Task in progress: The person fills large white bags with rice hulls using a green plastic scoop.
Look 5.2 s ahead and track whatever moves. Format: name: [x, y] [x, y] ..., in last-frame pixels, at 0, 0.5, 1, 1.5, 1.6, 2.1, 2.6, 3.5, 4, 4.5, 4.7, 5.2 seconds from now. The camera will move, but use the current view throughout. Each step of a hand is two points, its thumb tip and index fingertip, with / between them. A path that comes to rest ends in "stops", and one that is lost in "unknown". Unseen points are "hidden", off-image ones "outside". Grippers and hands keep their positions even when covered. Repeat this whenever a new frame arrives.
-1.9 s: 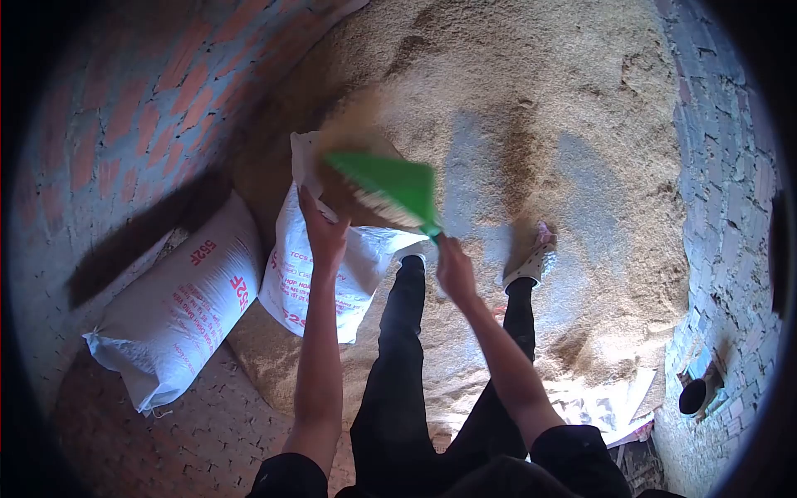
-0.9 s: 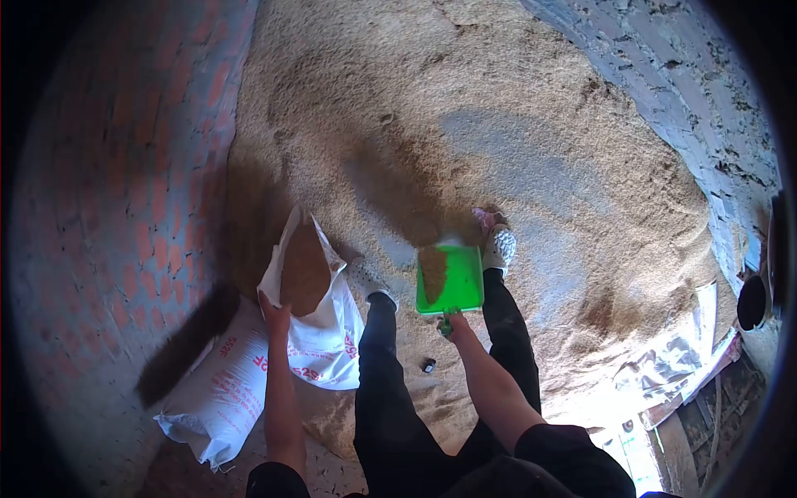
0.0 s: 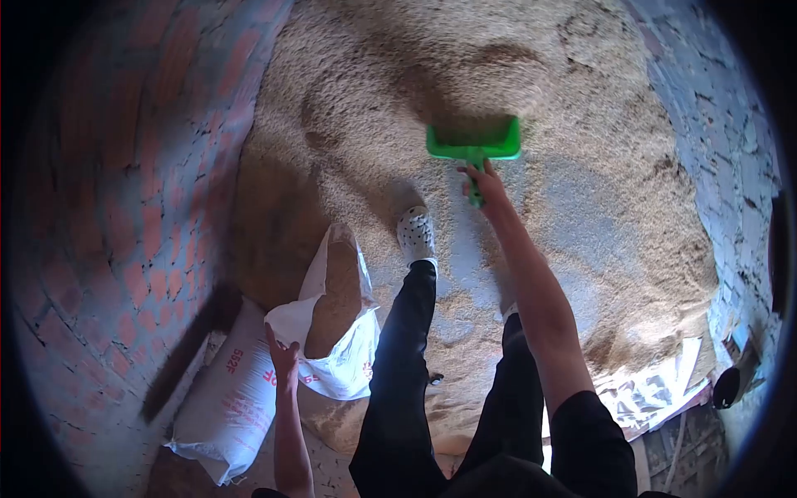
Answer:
green plastic scoop: [473, 141] [478, 156] [426, 230] [379, 284] [372, 289] [364, 276] [376, 280] [302, 322] [328, 199] [327, 182] [374, 163] [436, 181]
open white woven sack: [334, 326] [322, 335] [311, 348] [318, 348] [307, 355] [288, 361] [303, 358] [297, 370] [305, 353] [320, 342] [324, 355] [335, 368]
left hand: [296, 345]/[270, 323] [309, 348]/[269, 330] [290, 336]/[278, 326] [274, 320]/[253, 305] [276, 331]/[248, 313] [309, 343]/[306, 344] [349, 378]/[361, 369] [317, 367]/[315, 358] [299, 340]/[297, 335] [287, 329]/[290, 325] [293, 340]/[293, 336] [315, 361]/[314, 357]
right hand: [470, 166]/[472, 154] [481, 195]/[483, 180] [456, 276]/[453, 251] [415, 312]/[408, 286] [408, 314]/[400, 291] [403, 300]/[394, 281] [419, 307]/[409, 286] [353, 325]/[314, 324] [400, 207]/[361, 206] [353, 165]/[340, 167] [425, 144]/[401, 149] [518, 174]/[477, 171]

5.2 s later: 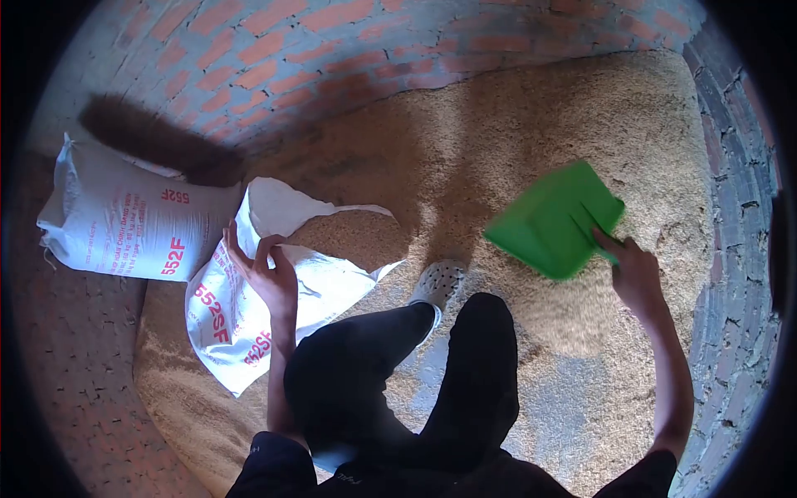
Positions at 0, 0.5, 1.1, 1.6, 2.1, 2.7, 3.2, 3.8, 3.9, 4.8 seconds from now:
green plastic scoop: [558, 220] [344, 141] [498, 152] [536, 176] [408, 149] [602, 256] [518, 424] [563, 274] [565, 282] [449, 247]
open white woven sack: [281, 276] [256, 265] [266, 294] [260, 292] [265, 282] [288, 326] [332, 313] [293, 341] [281, 359] [266, 347]
left hand: [271, 247]/[278, 241] [275, 256]/[281, 250] [271, 271]/[277, 267] [278, 281]/[284, 277] [280, 273]/[285, 269] [287, 266]/[295, 263] [292, 261]/[299, 263] [275, 277]/[280, 275] [281, 280]/[284, 279] [303, 200]/[298, 195]
right hand: [619, 261]/[597, 233] [367, 140]/[367, 141] [549, 170]/[531, 159] [592, 206]/[572, 182] [442, 155]/[441, 154] [601, 335]/[605, 329] [516, 462]/[504, 458] [563, 293]/[557, 290] [565, 302]/[560, 298] [473, 274]/[465, 268]

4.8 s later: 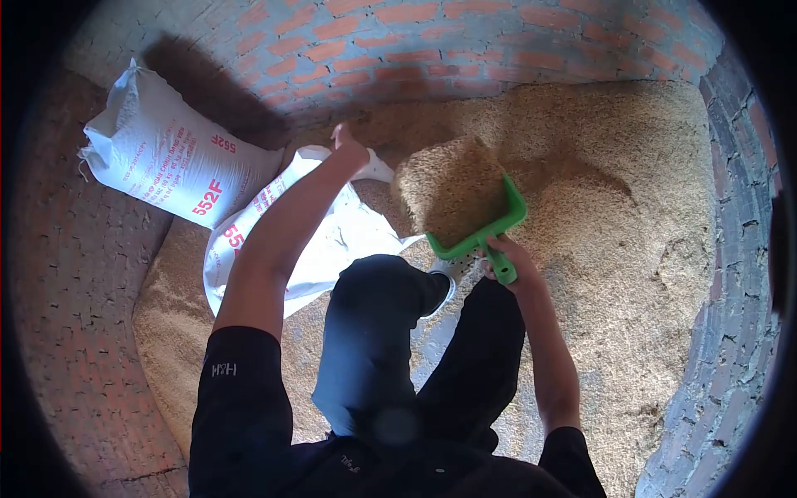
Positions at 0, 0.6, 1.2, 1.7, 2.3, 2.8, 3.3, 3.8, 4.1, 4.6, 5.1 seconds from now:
green plastic scoop: [473, 212] [427, 193] [395, 177] [386, 168] [483, 153] [536, 173] [545, 188] [525, 187] [528, 192] [538, 195] [597, 191]
open white woven sack: [311, 237] [311, 236] [294, 246] [312, 239] [318, 298] stops
left hand: [351, 159]/[347, 155] [330, 154]/[342, 141] [306, 165]/[308, 157] [307, 131]/[315, 122] [384, 101]/[372, 89] [541, 121]/[529, 86] [560, 134]/[543, 117] [541, 121]/[526, 104] [538, 123]/[529, 112] [552, 144]/[541, 105] [561, 154]/[554, 82]
right hand: [491, 237]/[485, 234] [441, 209]/[440, 212] [413, 219]/[419, 205] [424, 221]/[428, 186] [496, 218]/[497, 206] [542, 247]/[546, 230] [546, 263]/[546, 251] [530, 262]/[533, 247] [532, 273]/[536, 255] [543, 271]/[548, 248] [570, 264]/[589, 250]

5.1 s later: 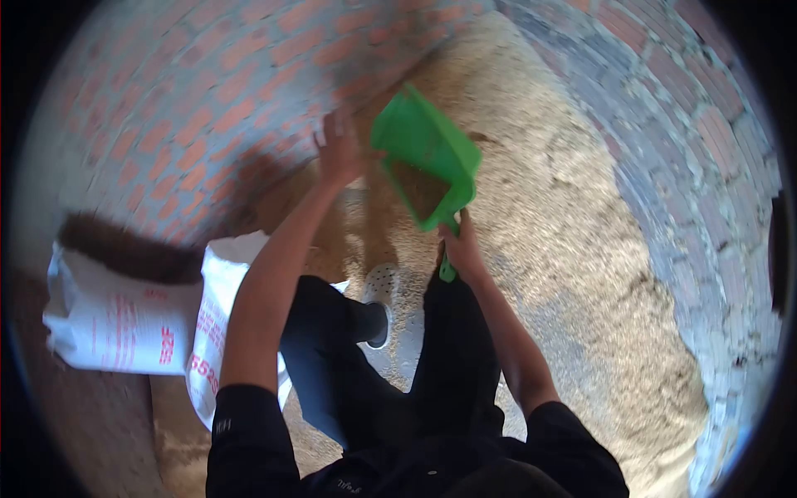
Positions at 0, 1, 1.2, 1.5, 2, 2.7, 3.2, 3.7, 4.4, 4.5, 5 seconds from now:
green plastic scoop: [427, 158] [567, 376] [581, 384] [645, 430] [612, 335] [653, 384] [589, 306] [650, 402] [601, 292] [604, 299] [637, 382]
left hand: [383, 152]/[343, 106] [339, 159]/[314, 125] [339, 155]/[315, 121] [351, 143]/[341, 109] [363, 150]/[365, 118] [355, 161]/[357, 123] [357, 163]/[358, 125] [350, 182]/[354, 144] [545, 273]/[559, 251] [541, 293]/[561, 275] [464, 244]/[478, 215]
right hand: [442, 227]/[455, 205] [546, 418]/[564, 410] [561, 423]/[580, 420] [606, 436]/[607, 440] [576, 342]/[577, 343] [624, 379]/[627, 382] [560, 346]/[564, 344] [620, 396]/[626, 397] [561, 319]/[565, 317] [572, 337]/[577, 335] [606, 371]/[606, 372]

